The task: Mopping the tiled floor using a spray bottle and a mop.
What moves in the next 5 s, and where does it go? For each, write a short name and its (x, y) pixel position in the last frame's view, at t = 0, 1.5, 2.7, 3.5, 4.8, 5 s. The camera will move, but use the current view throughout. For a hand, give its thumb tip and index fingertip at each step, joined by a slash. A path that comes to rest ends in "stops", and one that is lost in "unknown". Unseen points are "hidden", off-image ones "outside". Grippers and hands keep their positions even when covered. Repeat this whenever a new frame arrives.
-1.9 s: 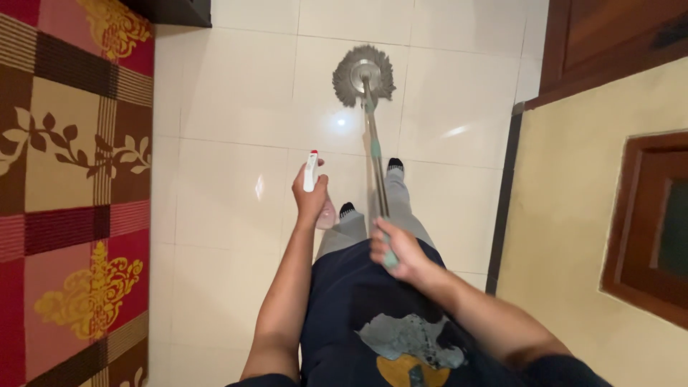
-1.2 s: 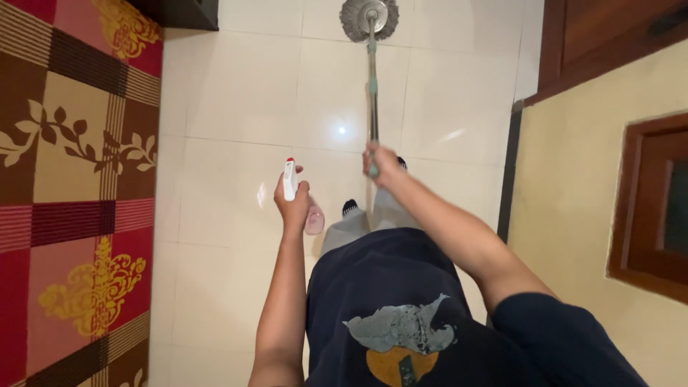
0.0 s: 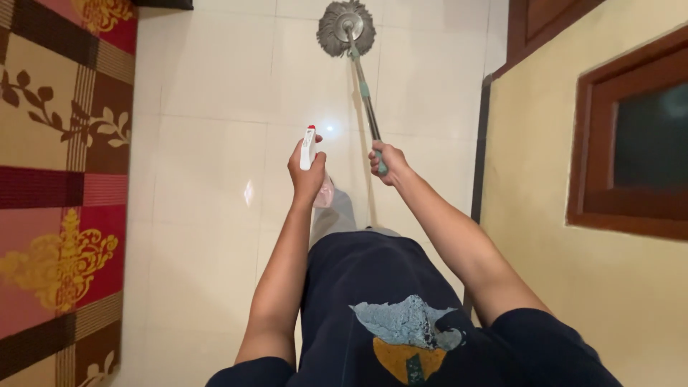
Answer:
grey spin mop with green and steel handle: (356, 57) (373, 34) (390, 43) outside outside outside
pink spray bottle with white trigger head: (315, 171) (315, 146) (342, 92) (310, 94) (329, 74) (329, 75)
left hand: (319, 154)/(318, 138) (323, 132)/(324, 118) (351, 77)/(352, 60) (316, 79)/(315, 62) (335, 59)/(335, 40) (334, 59)/(332, 41)
right hand: (374, 142)/(375, 147) (388, 119)/(389, 124) (407, 157)/(399, 160) (385, 54)/(386, 63) (417, 21)/(416, 28) (411, 26)/(413, 33)

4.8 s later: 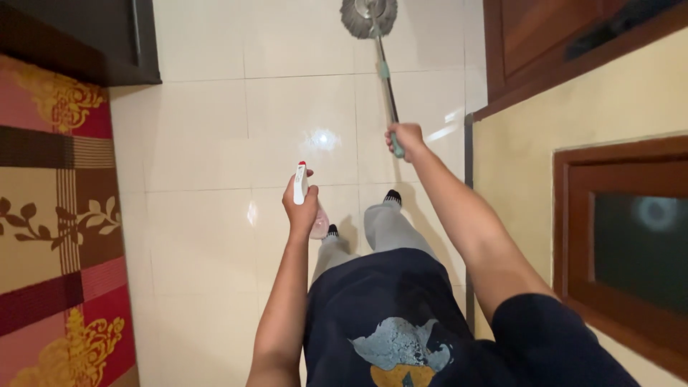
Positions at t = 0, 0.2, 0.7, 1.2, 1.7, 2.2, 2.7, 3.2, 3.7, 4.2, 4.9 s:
grey spin mop with green and steel handle: (380, 41) (373, 35) (395, 132) (392, 125) (391, 20) (393, 57) (403, 133) (410, 17) outside (431, 112) (442, 18)
pink spray bottle with white trigger head: (308, 203) (309, 203) (325, 199) (330, 193) (307, 188) (318, 178) (333, 179) (326, 154) (325, 158) (347, 164) (339, 161)
left hand: (313, 189)/(311, 172) (312, 188)/(309, 171) (332, 186)/(332, 170) (338, 180)/(338, 165) (309, 173)/(304, 157) (324, 164)/(322, 149) (342, 168)/(343, 153) (330, 141)/(328, 124) (328, 145)/(325, 129) (357, 152)/(359, 137) (344, 148)/(343, 132)
right hand: (388, 127)/(388, 133) (384, 129)/(386, 135) (402, 251)/(405, 255) (380, 223)/(381, 233) (400, 92)/(404, 97) (400, 159)/(398, 168) (412, 249)/(406, 250) (409, 104)/(410, 110) (414, 79)/(413, 87) (444, 241)/(435, 241) (443, 111)/(445, 117)

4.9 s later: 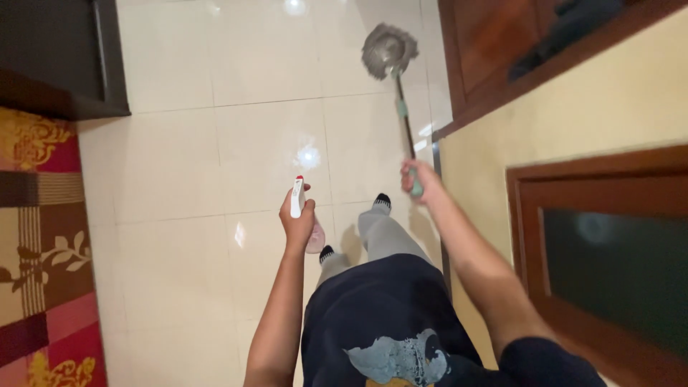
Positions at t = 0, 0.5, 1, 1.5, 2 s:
grey spin mop with green and steel handle: (397, 78) (394, 44) (426, 202) (426, 173) (420, 77)
pink spray bottle with white trigger head: (305, 216) (316, 220) (344, 228) (358, 239) (335, 242)
left hand: (310, 203)/(308, 189) (319, 206)/(316, 190) (354, 218)/(356, 202) (366, 227)/(367, 211) (341, 230)/(338, 214)
right hand: (405, 160)/(407, 167) (401, 115)/(400, 124) (443, 340)/(433, 335) (426, 261)/(430, 272) (427, 150)/(425, 158)

